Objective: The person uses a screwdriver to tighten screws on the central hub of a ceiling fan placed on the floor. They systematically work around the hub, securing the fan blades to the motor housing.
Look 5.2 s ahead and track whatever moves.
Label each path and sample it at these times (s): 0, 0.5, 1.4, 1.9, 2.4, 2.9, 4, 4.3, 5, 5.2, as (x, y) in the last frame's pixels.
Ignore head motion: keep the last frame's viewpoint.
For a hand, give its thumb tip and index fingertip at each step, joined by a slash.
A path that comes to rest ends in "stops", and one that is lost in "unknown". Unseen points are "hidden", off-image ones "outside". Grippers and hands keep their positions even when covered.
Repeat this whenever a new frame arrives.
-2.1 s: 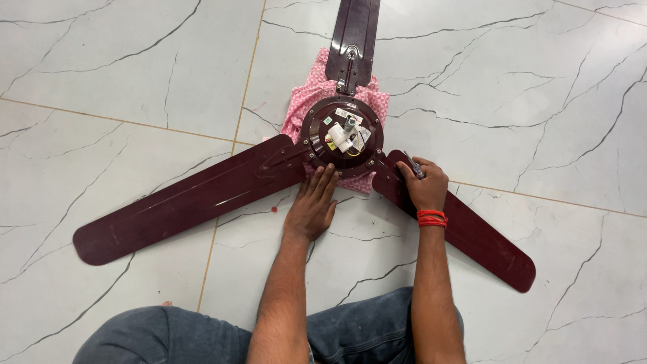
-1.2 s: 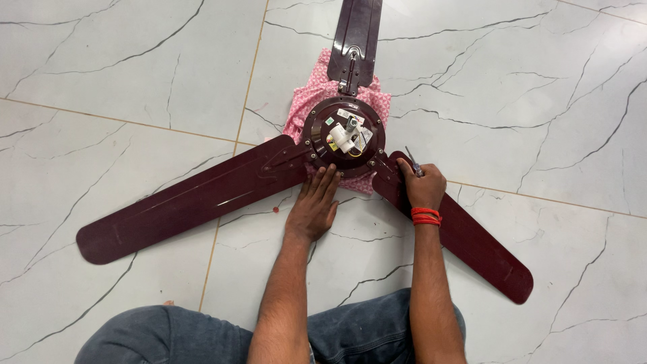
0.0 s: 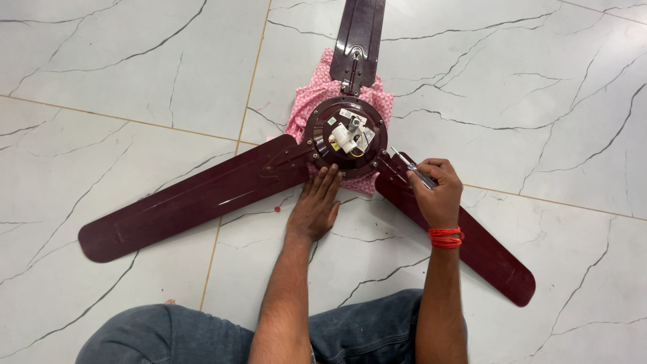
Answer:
screwdriver with red cap: (417, 171) (418, 169) (407, 170) (402, 167) (400, 157) (402, 154) (400, 157) (398, 158) (417, 155) (413, 156)
right hand: (410, 173)/(414, 169) (411, 169)/(417, 161) (398, 168)/(405, 162) (393, 165)/(399, 161) (394, 161)/(419, 141) (396, 156)/(419, 131) (392, 156)/(410, 144) (393, 160)/(409, 137) (410, 155)/(433, 143) (408, 154)/(427, 143)

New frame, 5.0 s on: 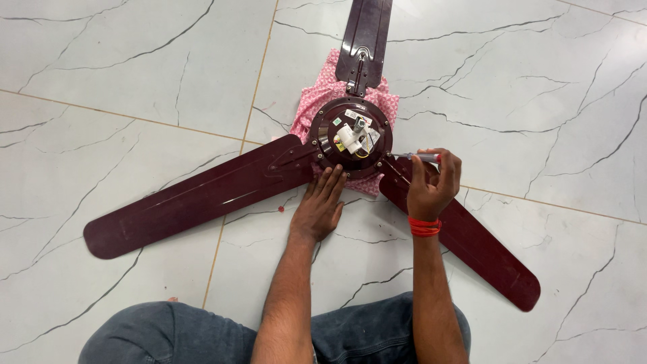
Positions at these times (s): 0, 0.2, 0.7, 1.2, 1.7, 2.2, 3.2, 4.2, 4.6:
screwdriver with red cap: (422, 157) (417, 157) (413, 156) (413, 152) (401, 155) (407, 159) (426, 152) (424, 157) (396, 154)
right hand: (415, 156)/(438, 144) (412, 155)/(432, 145) (409, 155)/(421, 148) (411, 156)/(413, 150) (395, 158)/(397, 151) (390, 153)/(393, 151) (397, 151)/(415, 141) (385, 183)/(411, 153) (390, 156)/(388, 154)

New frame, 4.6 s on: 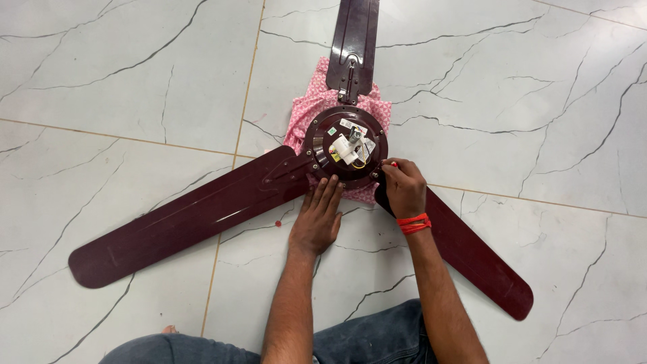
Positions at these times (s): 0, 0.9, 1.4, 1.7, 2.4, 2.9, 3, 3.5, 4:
screwdriver with red cap: (392, 165) (401, 163) (386, 173) (382, 172) (412, 175) (399, 170) (398, 170) (395, 174) (395, 177)
right hand: (386, 167)/(384, 165) (388, 162)/(392, 162) (369, 177)/(373, 172) (368, 176)/(370, 172) (405, 174)/(403, 167) (370, 186)/(388, 162) (369, 186)/(388, 161) (374, 185)/(386, 158) (376, 185)/(388, 160)

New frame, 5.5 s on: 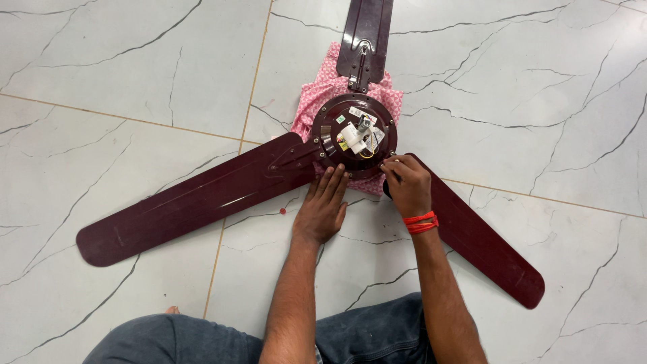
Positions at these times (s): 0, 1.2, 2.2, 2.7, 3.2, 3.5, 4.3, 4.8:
screwdriver with red cap: (393, 162) (413, 179) (412, 159) stops
right hand: (384, 166)/(385, 163) (414, 165)/(416, 154) (408, 160)/(419, 145) (411, 161)/(423, 138) (413, 159)/(423, 138) (402, 157)/(413, 143) (406, 162)/(420, 140) (393, 152)/(421, 142)

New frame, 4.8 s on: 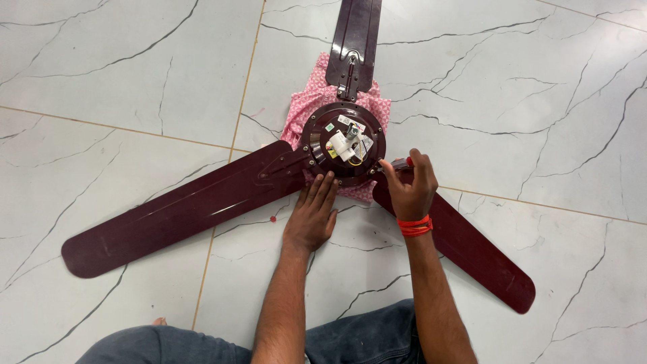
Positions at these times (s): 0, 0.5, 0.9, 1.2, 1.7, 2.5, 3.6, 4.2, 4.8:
screwdriver with red cap: (398, 165) (395, 163) (394, 164) (393, 164) (396, 169) (401, 164) (407, 159) (403, 159) (412, 158)
right hand: (381, 161)/(408, 151) (382, 163)/(405, 149) (383, 166)/(405, 147) (381, 163)/(407, 139) (382, 165)/(395, 173) (390, 165)/(399, 164) (395, 159)/(412, 157) (391, 158)/(403, 157) (398, 160)/(401, 152)

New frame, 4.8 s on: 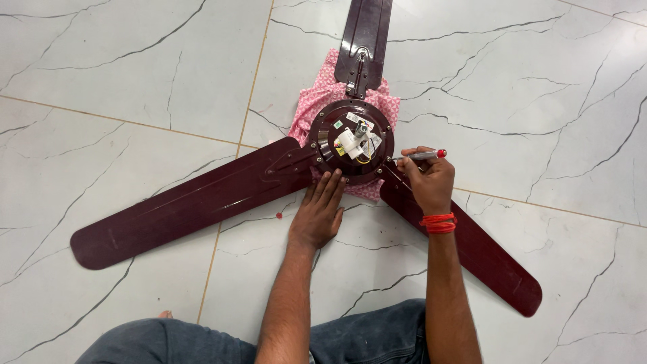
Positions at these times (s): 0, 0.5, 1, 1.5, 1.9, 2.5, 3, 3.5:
screwdriver with red cap: (421, 156) (407, 159) (411, 152) (412, 155) (411, 159) (416, 168) (415, 152) (415, 157)
right hand: (406, 157)/(409, 149) (395, 154)/(397, 154) (396, 157)/(403, 163) (393, 154)/(399, 154) (390, 157)/(398, 158) (392, 160)/(393, 157) (390, 153)/(395, 152) (390, 154)/(399, 155)

